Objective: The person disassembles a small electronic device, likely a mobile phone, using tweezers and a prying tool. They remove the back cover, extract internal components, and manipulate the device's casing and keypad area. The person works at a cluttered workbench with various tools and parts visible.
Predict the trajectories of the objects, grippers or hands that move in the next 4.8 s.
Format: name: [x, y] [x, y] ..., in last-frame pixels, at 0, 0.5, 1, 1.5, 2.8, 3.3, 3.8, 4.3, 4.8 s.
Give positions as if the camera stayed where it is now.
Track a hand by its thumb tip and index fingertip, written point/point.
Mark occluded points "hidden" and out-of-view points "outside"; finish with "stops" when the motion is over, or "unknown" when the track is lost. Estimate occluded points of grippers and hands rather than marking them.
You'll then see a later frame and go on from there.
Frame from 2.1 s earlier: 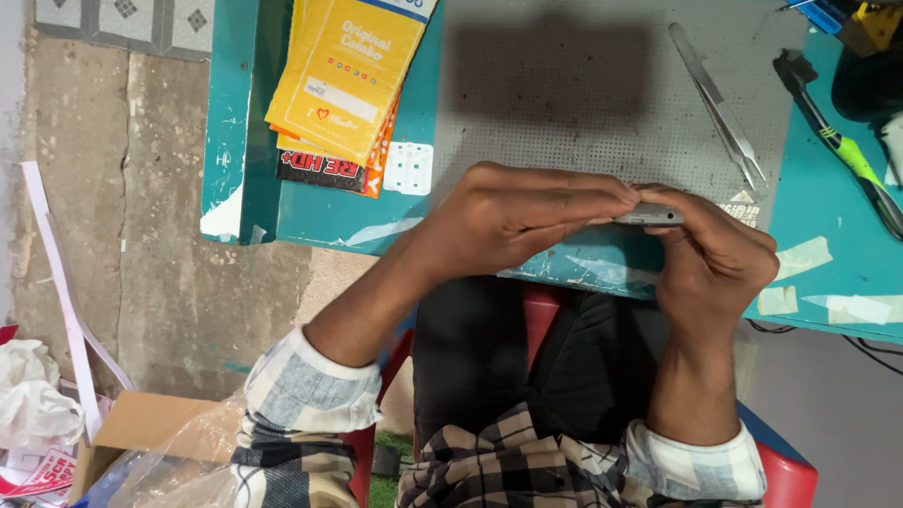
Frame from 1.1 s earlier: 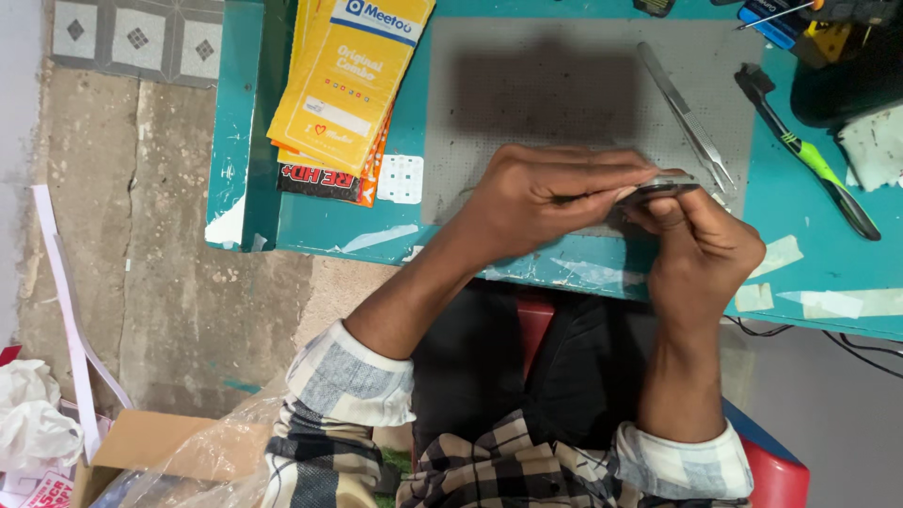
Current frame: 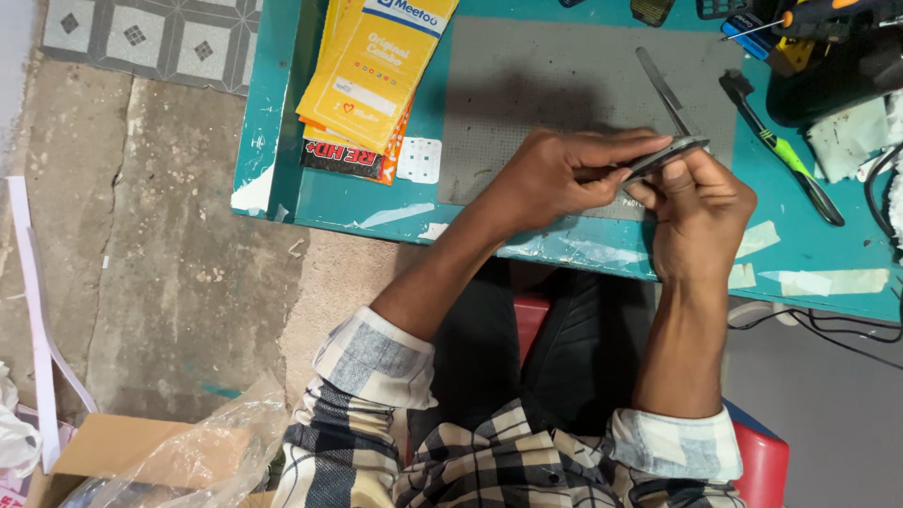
black and grey keypad phone: [660, 158] [660, 160] [648, 167] [616, 159] [564, 176] [565, 178] [551, 172] stops
metal tweezers: [666, 96] [666, 96] [666, 96] [666, 96] [697, 270] [676, 277] [623, 285] [620, 278] [637, 284]
left hand: [623, 182]/[660, 138] [627, 194]/[649, 153] [624, 195]/[640, 140] [615, 193]/[621, 131] [569, 202]/[546, 148] [571, 199]/[545, 152] [553, 185]/[531, 149] [537, 177]/[529, 151] [542, 183]/[530, 146]
right hand: [674, 150]/[651, 151] [675, 150]/[674, 119] [663, 163]/[661, 124] [625, 176]/[637, 135] [636, 239]/[684, 237] [622, 232]/[653, 231] [581, 230]/[601, 227] [582, 224]/[595, 222] [587, 225]/[605, 223]

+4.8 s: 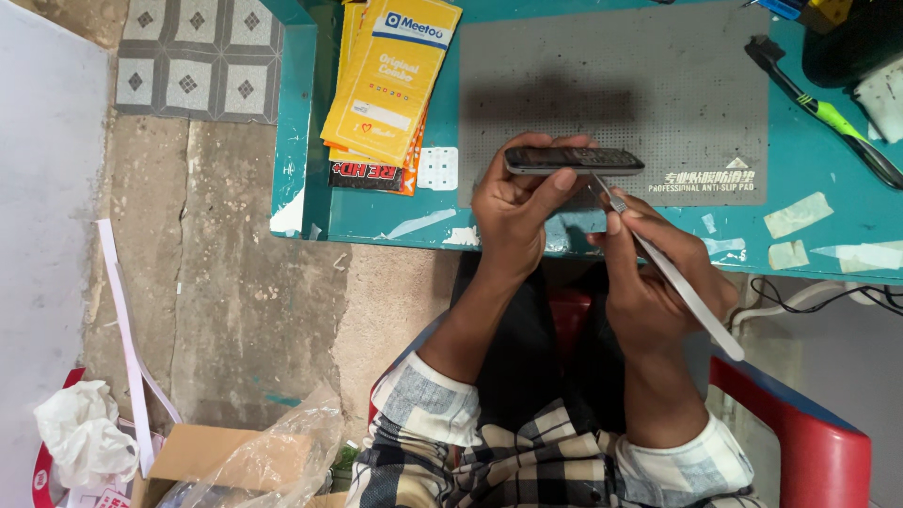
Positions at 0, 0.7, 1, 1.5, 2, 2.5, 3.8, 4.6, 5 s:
metal tweezers: [669, 268] [697, 236] [652, 271] [635, 265] [688, 259] [722, 232] [744, 199] [641, 264] [702, 231]
left hand: [565, 174]/[549, 139] [565, 173]/[548, 143] [562, 173]/[547, 146] [564, 169]/[549, 142] [576, 182]/[558, 144] [578, 185]/[556, 143] [581, 189]/[557, 149] [563, 172]/[545, 137] [579, 179]/[561, 135]
right hand: [614, 212]/[632, 208] [623, 195]/[641, 189] [602, 215]/[619, 210] [600, 212]/[612, 208] [634, 204]/[649, 198] [641, 182]/[654, 175] [636, 177]/[644, 165] [594, 208]/[607, 196] [637, 186]/[645, 175]

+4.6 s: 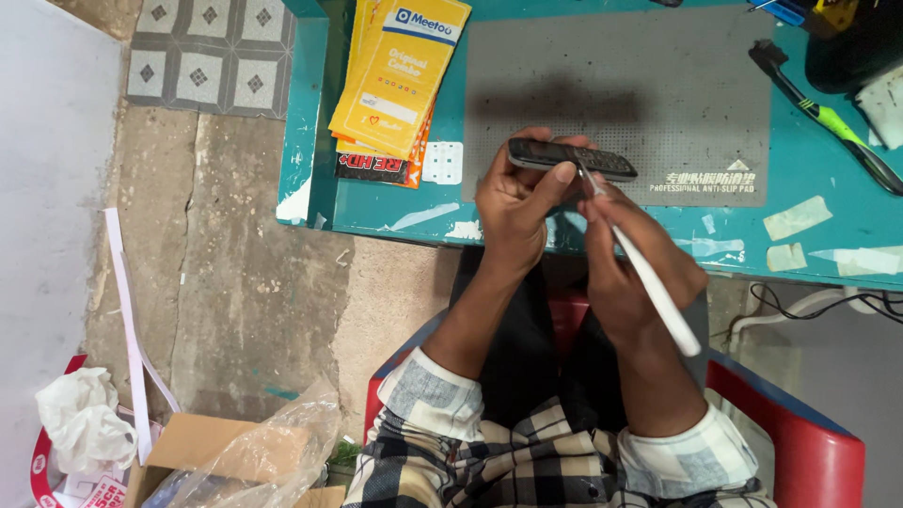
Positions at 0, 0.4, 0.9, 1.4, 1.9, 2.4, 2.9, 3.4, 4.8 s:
black and grey keypad phone: [571, 159] [583, 159] [583, 173] [557, 163] [573, 175] stops
metal tweezers: [638, 260] [700, 229] [724, 239] [768, 257] [716, 275] [711, 267] [734, 267] [742, 258] [772, 238]
left hand: [565, 169]/[548, 134] [581, 177]/[564, 133] [583, 196]/[565, 147] [553, 180]/[533, 145] [571, 195]/[549, 150] [574, 196]/[548, 149] [575, 201]/[553, 159] stops
right hand: [594, 204]/[607, 192] [637, 183]/[645, 173] [646, 202]/[654, 188] [682, 196]/[693, 186] [649, 222]/[660, 216] [644, 211]/[655, 204] [660, 211]/[667, 207] [672, 203]/[678, 197] [676, 199]/[681, 188]

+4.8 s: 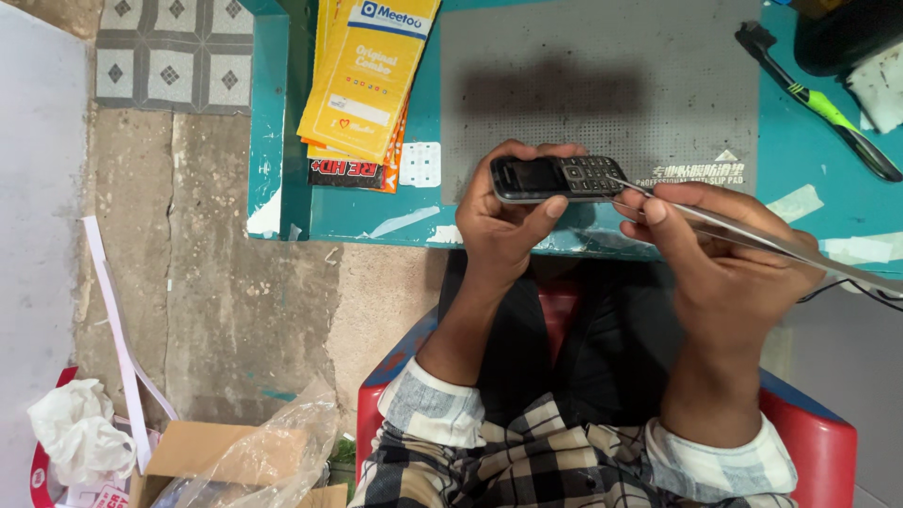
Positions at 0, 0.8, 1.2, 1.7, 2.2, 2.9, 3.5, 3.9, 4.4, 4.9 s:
black and grey keypad phone: [559, 178] [558, 177] [558, 176] [547, 160] [550, 154] [549, 155] [559, 168] [554, 167] [544, 158] [546, 154]
metal tweezers: [762, 237] [758, 216] [758, 161] [700, 234] [656, 258] [673, 251] [723, 156] [742, 133] [708, 229] [650, 260]
left hand: [564, 199]/[536, 156] [565, 201]/[537, 151] [569, 200]/[538, 150] [546, 174]/[521, 138] [544, 167]/[524, 136] [548, 171]/[525, 137] [568, 190]/[542, 144] [564, 189]/[538, 141] [545, 176]/[518, 131] [542, 168]/[520, 131]
right hand: [662, 198]/[667, 186] [663, 185]/[668, 172] [647, 161]/[655, 151] [625, 185]/[628, 173] [612, 193]/[618, 183] [622, 189]/[623, 182] [642, 161]/[645, 151] [640, 157]/[637, 145] [617, 181]/[624, 167] [600, 192]/[604, 180]

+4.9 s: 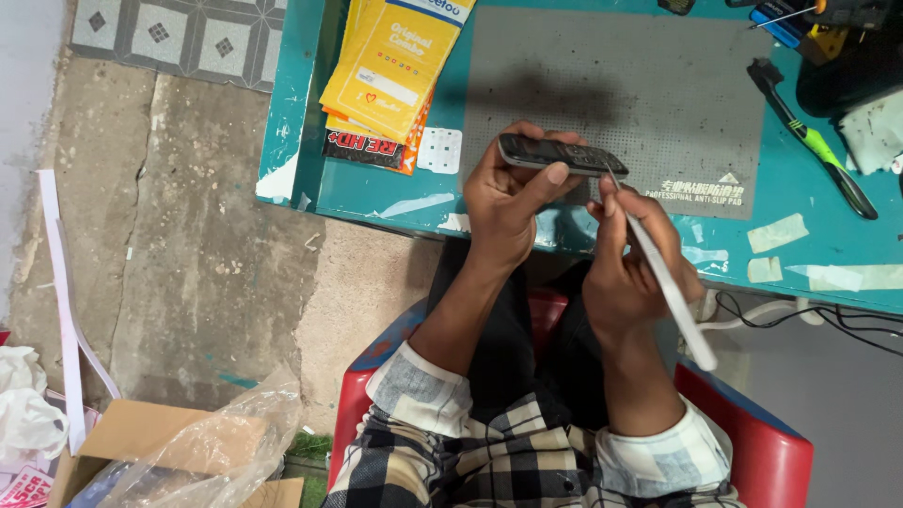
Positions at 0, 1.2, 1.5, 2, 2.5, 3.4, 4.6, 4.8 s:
black and grey keypad phone: [563, 157] [581, 163] [577, 167] [612, 226] [667, 233] [685, 266] [668, 274] [661, 273]
metal tweezers: [659, 265] [671, 135] [668, 127] [675, 133] stops
left hand: [559, 170]/[541, 131] [561, 154]/[569, 133] [550, 140]/[573, 115] [602, 193]/[627, 192] [627, 263]/[639, 226] [638, 285]/[643, 273] [627, 298]/[609, 291] [620, 301]/[596, 297]
right hand: [616, 197]/[622, 186] [672, 155]/[689, 145] [661, 169]/[696, 132] [603, 273]/[622, 205] [629, 264]/[689, 196] [643, 279]/[719, 226] [637, 291]/[691, 230] [642, 285]/[687, 232]

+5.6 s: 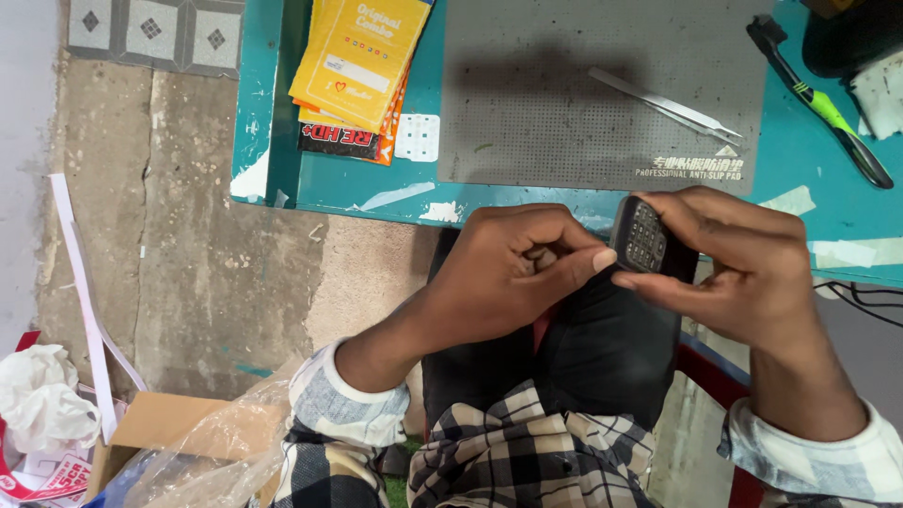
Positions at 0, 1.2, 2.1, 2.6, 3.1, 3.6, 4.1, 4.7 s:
black and grey keypad phone: [639, 237] [668, 319] [638, 281] [714, 266] [736, 276] [734, 275] [735, 263] [752, 263]
left hand: [600, 261]/[595, 265] [577, 272]/[573, 294] [587, 243]/[578, 249] [616, 294]/[630, 279] [626, 312]/[647, 286] [633, 312]/[648, 286] [633, 298]/[654, 273] [633, 322]/[664, 294]
right hand: [620, 284]/[639, 197] [676, 352]/[638, 283] [642, 289]/[631, 264] [710, 278]/[771, 173] [737, 259]/[779, 244] [726, 257]/[778, 231] [740, 235]/[790, 215] [757, 243]/[810, 216]

